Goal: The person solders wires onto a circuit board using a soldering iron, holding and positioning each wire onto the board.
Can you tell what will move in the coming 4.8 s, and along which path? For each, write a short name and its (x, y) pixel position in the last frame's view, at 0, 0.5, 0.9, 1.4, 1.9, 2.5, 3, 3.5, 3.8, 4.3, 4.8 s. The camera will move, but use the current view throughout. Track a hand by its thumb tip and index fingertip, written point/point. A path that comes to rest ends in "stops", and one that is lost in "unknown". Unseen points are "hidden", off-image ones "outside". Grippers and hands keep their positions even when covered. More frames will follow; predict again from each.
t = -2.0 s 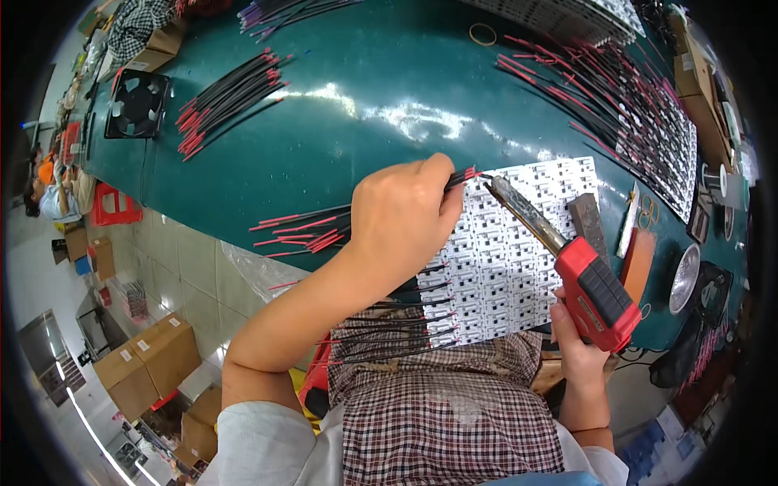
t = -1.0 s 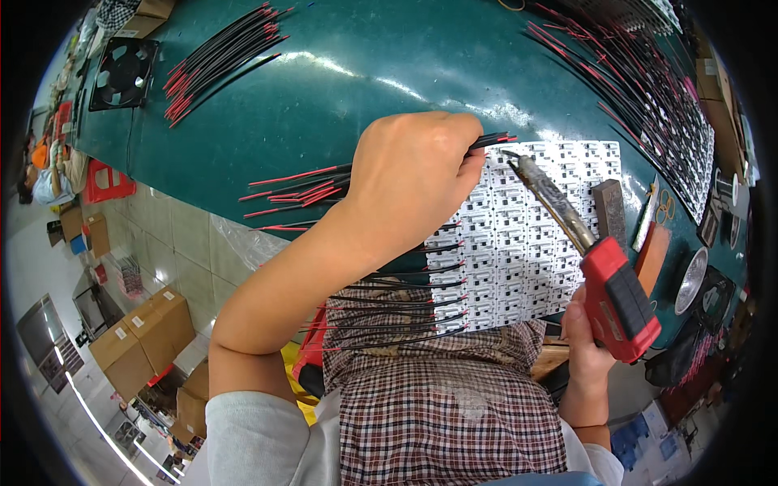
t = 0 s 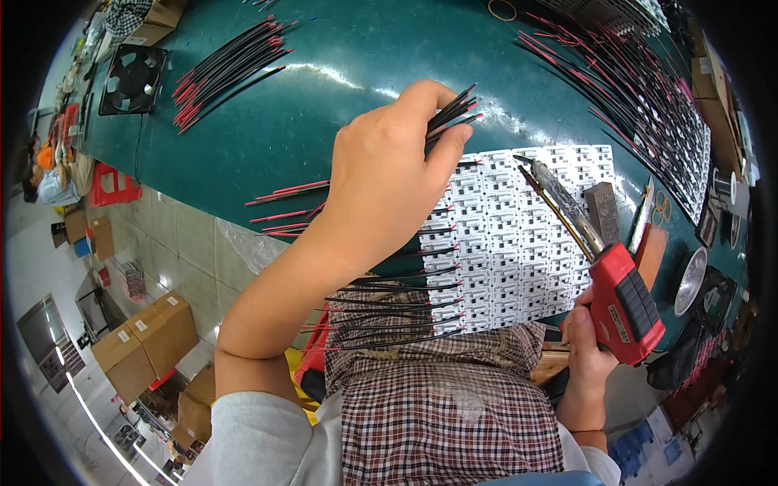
red soldering gun: (610, 267) (600, 279) (584, 276) (591, 277) (583, 279) (594, 279) (601, 280) (599, 294) (586, 296) (577, 294) (587, 296)
bundle of black and red wires: (326, 211) (346, 214) (348, 212) (351, 208) (344, 190) (346, 191) (332, 202) (339, 246) (351, 236) stops
left hand: (463, 125)/(443, 119) (469, 186)/(460, 173) (462, 185)/(454, 171) (464, 183)/(453, 177) (470, 182)/(457, 167) (472, 181)/(453, 167) (463, 149)/(452, 147) (468, 199)/(462, 184) (469, 212)/(466, 194) (463, 216)/(464, 198) (460, 215)/(463, 197)
right hand: (572, 310)/(585, 291) (566, 318)/(583, 297) (550, 317)/(563, 299) (552, 322)/(566, 301) (552, 321)/(565, 302) (559, 324)/(576, 298) (566, 319)/(582, 300) (563, 336)/(578, 315) (551, 340)/(562, 323) (546, 336)/(555, 320) (550, 338)/(559, 325)

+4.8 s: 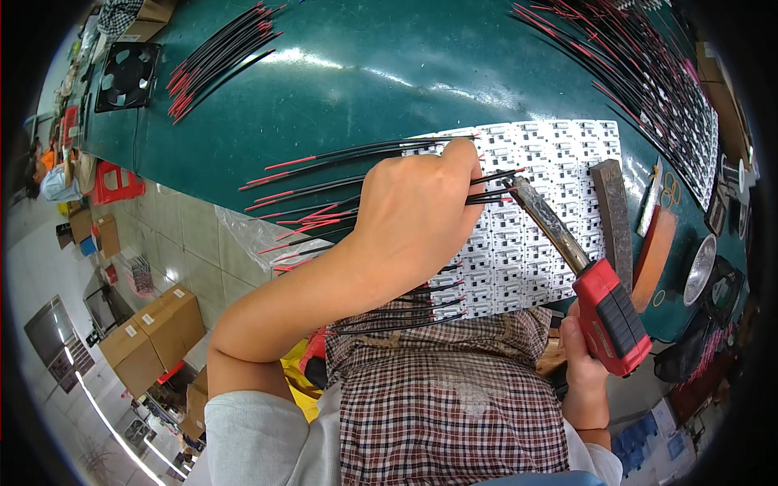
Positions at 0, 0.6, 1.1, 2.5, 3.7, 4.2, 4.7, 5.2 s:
red soldering gun: (594, 282) (583, 282) (597, 284) (575, 296) (584, 304) (597, 298) (598, 309) (575, 312)
bundle of black and red wires: (351, 217) (348, 208) hidden (353, 220) (351, 209) (340, 219) (465, 269) (362, 238)
left hand: (460, 194)/(462, 175) (473, 181)/(459, 173) unknown
right hand: (556, 326)/(566, 311) (553, 326)/(563, 309) (558, 327)/(569, 311) (546, 332)/(555, 315) (548, 339)/(561, 317) (557, 337)/(571, 317) (561, 342)/(573, 324) (545, 347)/(555, 332)

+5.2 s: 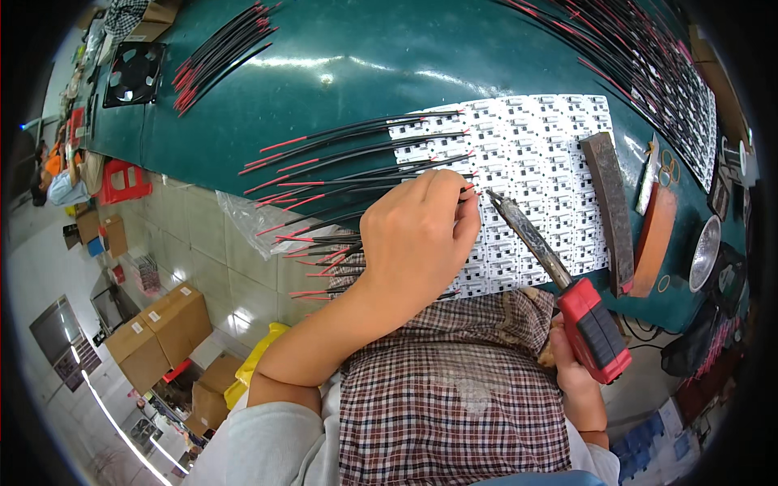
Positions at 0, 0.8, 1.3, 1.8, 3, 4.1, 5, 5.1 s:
red soldering gun: (576, 296) (579, 298) (572, 298) (591, 298) (576, 317) (572, 315) (585, 312) (590, 310)
bundle of black and red wires: (355, 219) (355, 239) (386, 154) (387, 149) (356, 249) (356, 241) hidden hidden
left hand: (462, 198)/(460, 196) (462, 196)/(459, 196) (459, 197)/(463, 196) (462, 195)/(461, 188) (470, 218)/(466, 218) stops

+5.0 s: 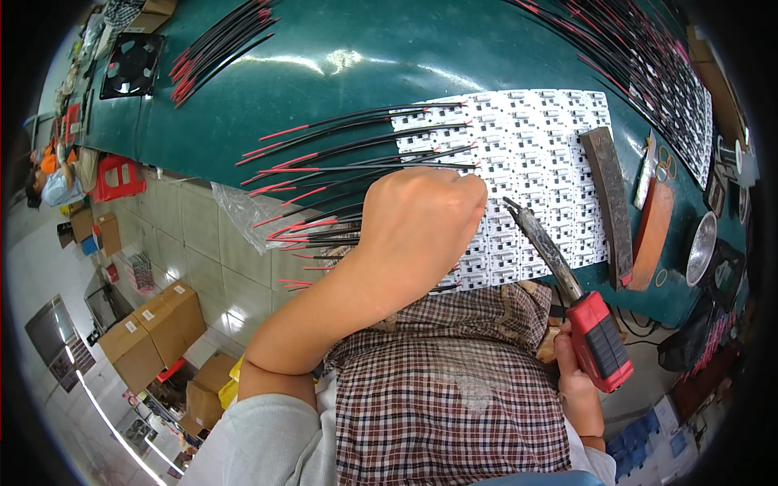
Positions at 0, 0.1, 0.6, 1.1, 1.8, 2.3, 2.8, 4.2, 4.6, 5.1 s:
red soldering gun: (585, 309) (589, 306) (597, 286) (594, 282) (599, 269) (599, 282) (583, 312) (566, 320) (565, 320) (575, 320)
bundle of black and red wires: (219, 44) (219, 44) (213, 54) (227, 46) (177, 65) (199, 11) (395, 250) (413, 243) stops
left hand: (470, 209)/(466, 205) (470, 211)/(466, 208) (238, 62)/(235, 24) (244, 50)/(243, 28) (156, 39)/(162, 31) outside (446, 251)/(459, 220) (469, 242)/(468, 221) (465, 240)/(472, 218) (465, 237)/(470, 217)
right hand: (550, 345)/(561, 325) (554, 342)/(563, 326) (571, 323)/(581, 311) (569, 318)/(579, 307) (577, 305)/(584, 295) (567, 319)/(577, 308) (548, 349)/(559, 332) (539, 351)/(549, 337) stops

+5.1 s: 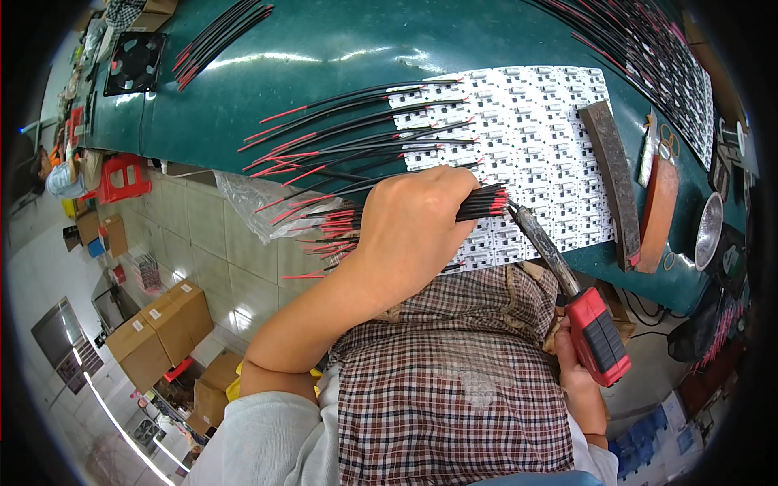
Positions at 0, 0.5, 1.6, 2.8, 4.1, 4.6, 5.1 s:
red soldering gun: (582, 304) (589, 307) (576, 315) (575, 315) (582, 317) (584, 323) (569, 324)
bundle of black and red wires: (407, 215) (394, 206) (412, 243) (416, 241) (414, 229) (407, 248) (416, 254)
left hand: (464, 213)/(467, 192) (457, 179)/(452, 159) (472, 235)/(469, 216) (474, 233)/(466, 216) (473, 229)/(473, 201) (448, 242)/(469, 218) (470, 253)/(473, 236)

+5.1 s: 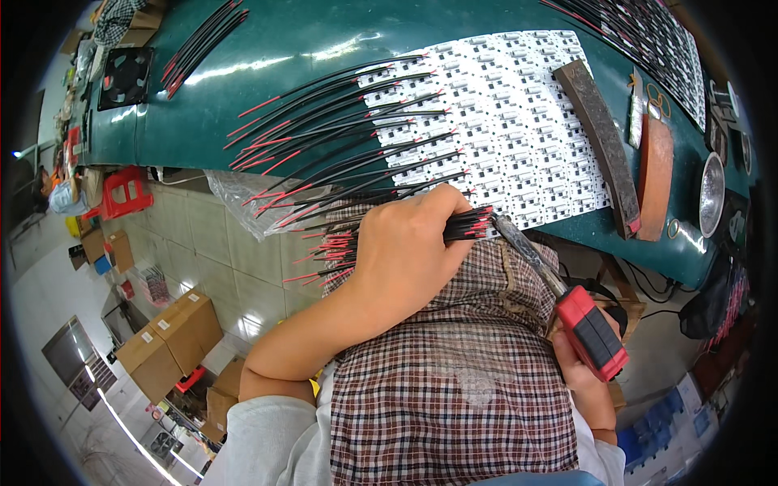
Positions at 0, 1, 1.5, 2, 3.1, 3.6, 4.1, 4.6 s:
bundle of black and red wires: (401, 236) (401, 229) (399, 226) (399, 227) (404, 254) stops
left hand: (458, 231)/(458, 213) (455, 223)/(460, 202) (450, 222)/(462, 199) (456, 222)/(462, 202) (451, 249)/(458, 230) (456, 243)/(458, 229) (460, 240)/(456, 230) (467, 237)/(460, 224)

